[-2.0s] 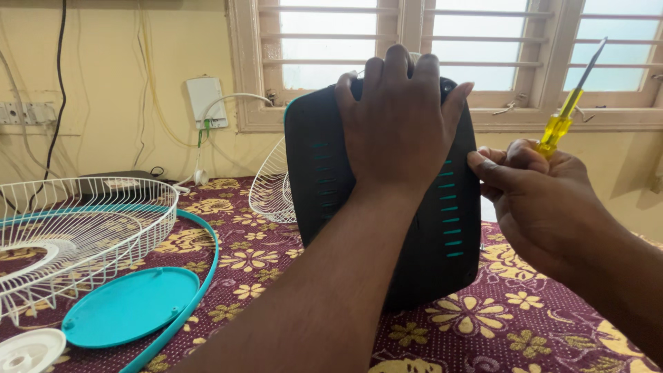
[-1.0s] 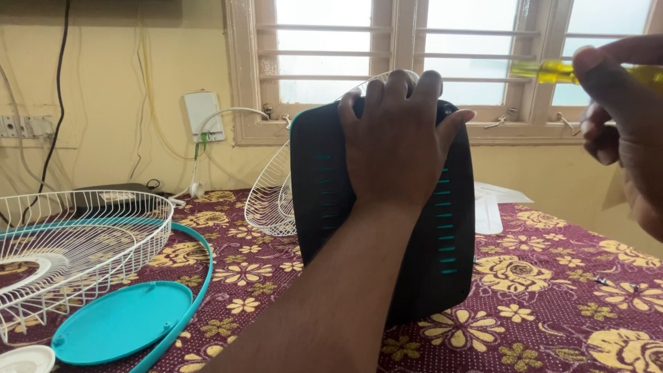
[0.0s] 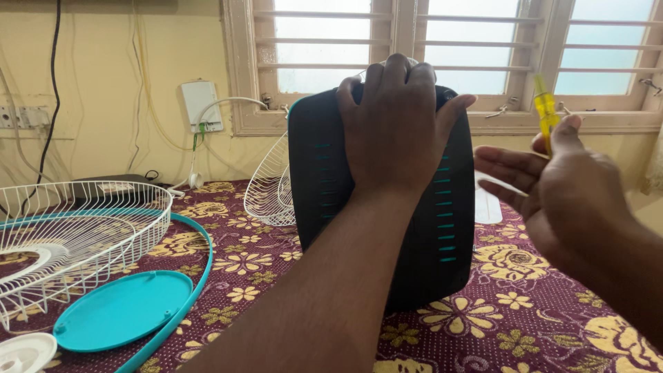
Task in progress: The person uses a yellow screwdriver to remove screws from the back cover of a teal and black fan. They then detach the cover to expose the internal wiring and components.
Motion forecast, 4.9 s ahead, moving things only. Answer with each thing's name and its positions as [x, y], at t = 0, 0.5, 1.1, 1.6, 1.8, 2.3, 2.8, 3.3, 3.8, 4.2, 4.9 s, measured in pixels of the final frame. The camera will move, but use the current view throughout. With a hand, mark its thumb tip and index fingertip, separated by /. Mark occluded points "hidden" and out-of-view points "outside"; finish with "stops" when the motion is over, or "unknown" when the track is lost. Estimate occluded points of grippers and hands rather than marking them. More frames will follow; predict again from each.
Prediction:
yellow screwdriver: [546, 112] [536, 64] [524, 60] [528, 49] [517, 36] [509, 27] [491, 33] [492, 28] [511, 22] [561, 51] [531, 62]
left hand: [469, 100]/[421, 80] [468, 95]/[415, 74] [462, 93]/[415, 76] [461, 95]/[418, 78] [458, 95]/[417, 80] [460, 88]/[412, 71] [462, 94]/[412, 75] [458, 88]/[411, 73] [460, 90]/[418, 74] [466, 94]/[415, 77] [470, 97]/[420, 76]
right hand: [569, 125]/[524, 146] [473, 129]/[502, 114] [473, 123]/[492, 121] [475, 111]/[478, 119] [474, 100]/[484, 95] [478, 93]/[486, 72] [471, 109]/[499, 104] [472, 104]/[478, 96] [504, 57]/[505, 74] [579, 45]/[575, 46] [515, 52]/[517, 59]

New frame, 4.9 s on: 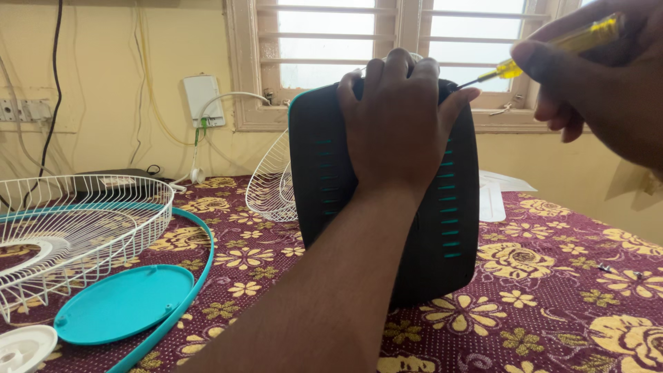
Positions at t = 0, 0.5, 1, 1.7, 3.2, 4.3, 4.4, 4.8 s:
yellow screwdriver: [539, 56] [522, 46] [531, 58] [521, 51] [523, 51] [527, 51] [527, 56] [540, 64]
left hand: [476, 92]/[424, 71] [472, 96]/[431, 61] [475, 98]/[431, 67] [476, 96]/[431, 69] [474, 93]/[431, 65] [467, 102]/[446, 73] [467, 101]/[445, 74] [475, 106]/[448, 77]
right hand: [522, 46]/[524, 54] [542, 25]/[550, 62] [535, 31]/[528, 42] [556, 40]/[529, 14] [538, 39]/[529, 45] [547, 35]/[550, 66] [545, 32]/[545, 61] [544, 33]/[552, 63]

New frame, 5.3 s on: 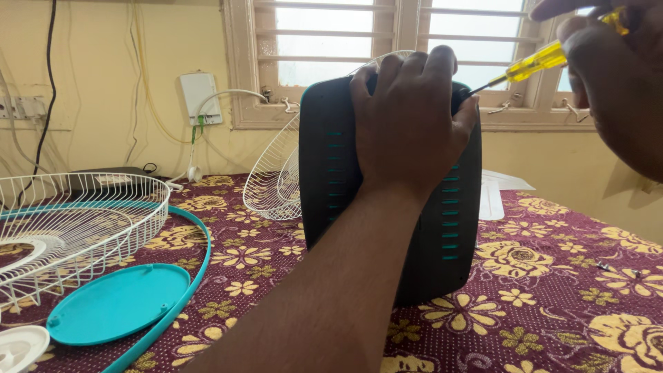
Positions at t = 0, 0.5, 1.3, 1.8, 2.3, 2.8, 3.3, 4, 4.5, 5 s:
yellow screwdriver: [543, 59] [539, 76] [548, 86] [544, 126] [547, 136] [547, 152] [573, 103] [582, 31] [579, 37] [582, 38]
teal and black fan with vented cover: [391, 192] [396, 193] [398, 191] [411, 189] [414, 189] [415, 191] [415, 191] [417, 192] [420, 193] [424, 192]
left hand: [476, 99]/[445, 70] [474, 108]/[446, 48] [401, 249]/[313, 219] [398, 229]/[327, 208] [399, 225]/[329, 201] [402, 227]/[334, 201] [401, 229]/[325, 197] [402, 230]/[325, 195] [407, 228]/[323, 191] [406, 224]/[326, 180]
right hand: [555, 30]/[565, 54] [547, 37]/[564, 51] [546, 85]/[562, 94] [559, 118]/[549, 149] [576, 133]/[545, 158] [584, 151]/[542, 173] [605, 105]/[539, 147] [512, 103]/[542, 88] [515, 100]/[560, 83] [521, 106]/[557, 83]

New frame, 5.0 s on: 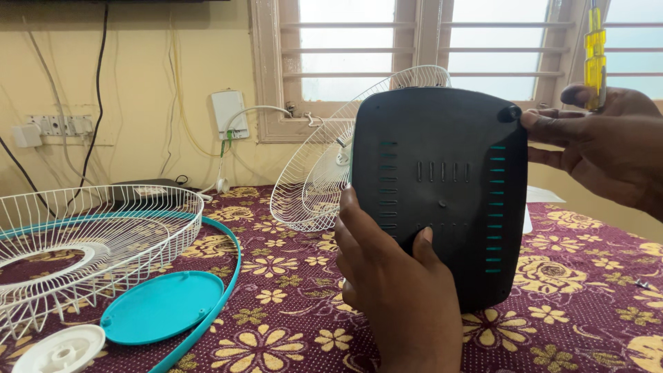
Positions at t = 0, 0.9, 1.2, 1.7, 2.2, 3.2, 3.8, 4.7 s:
yellow screwdriver: [595, 52] [582, 47] [583, 48] [538, 92] [551, 46] [558, 38] [583, 33] [639, 49]
left hand: [422, 233]/[345, 190] [420, 236]/[335, 180] [418, 230]/[333, 181] [420, 237]/[338, 185] [420, 235]/[336, 182] [415, 238]/[335, 195] [423, 242]/[341, 204] [525, 28]/[509, 36]
right hand: [535, 118]/[572, 95] [519, 109]/[548, 110] [516, 112]/[545, 115] [514, 132]/[544, 136] [502, 113]/[515, 108] [496, 118]/[514, 111] [511, 117]/[541, 107] [535, 121]/[596, 115]

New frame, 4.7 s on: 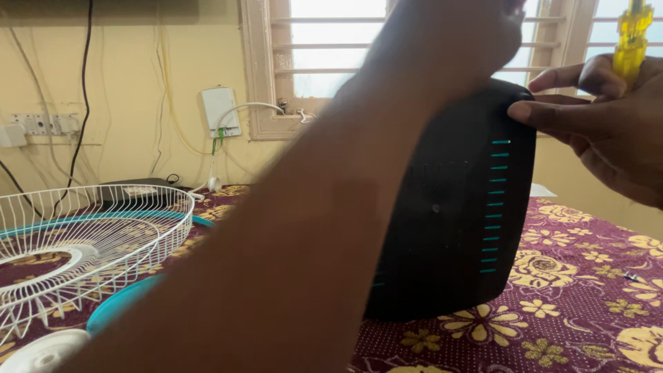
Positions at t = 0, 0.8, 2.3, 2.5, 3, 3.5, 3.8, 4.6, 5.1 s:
yellow screwdriver: [633, 36] [615, 67] [654, 74] [657, 94] [655, 72] [654, 50] [653, 44] [657, 27] [659, 21]
black rubber foot with screw: hidden [520, 96] [512, 113] [523, 107] [516, 104] [518, 99] [519, 97] [524, 91] [527, 92]
left hand: [517, 16]/[501, 25] [515, 82]/[492, 77] [502, 92]/[496, 76] [506, 102]/[516, 84] [508, 100]/[503, 91] [508, 100]/[505, 88] [508, 101]/[506, 87] [514, 100]/[509, 85] [515, 97]/[505, 85]
right hand: [528, 112]/[589, 105] [514, 112]/[548, 105] [550, 102]/[574, 127] [550, 100]/[546, 114] [543, 102]/[553, 122] [546, 97]/[577, 113] [544, 98]/[569, 108] [537, 99]/[583, 98] [540, 97]/[588, 92]

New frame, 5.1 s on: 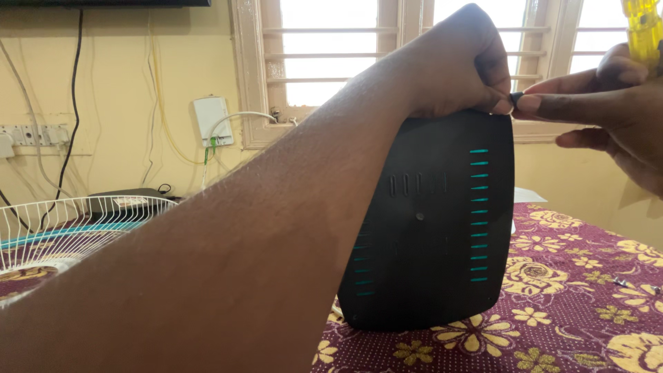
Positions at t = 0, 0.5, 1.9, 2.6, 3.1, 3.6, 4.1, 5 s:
yellow screwdriver: [644, 29] [641, 27] [642, 54] [651, 65] [651, 80] hidden hidden [648, 74]
black rubber foot with screw: [516, 99] [517, 102] [534, 98] [541, 102] [542, 106] [538, 108] [539, 105] [522, 113]
left hand: [504, 106]/[494, 94] [507, 109]/[501, 95] [519, 105]/[521, 86] [524, 106]/[526, 91] [527, 108]/[526, 97] [521, 105]/[525, 101] [519, 94]/[527, 84] [479, 86]/[470, 83]
right hand: [530, 105]/[577, 100] [535, 103]/[583, 96] [552, 99]/[595, 112] [552, 110]/[610, 109] [561, 109]/[600, 101] [549, 116]/[571, 105] [550, 114]/[573, 114] [539, 119]/[554, 121]

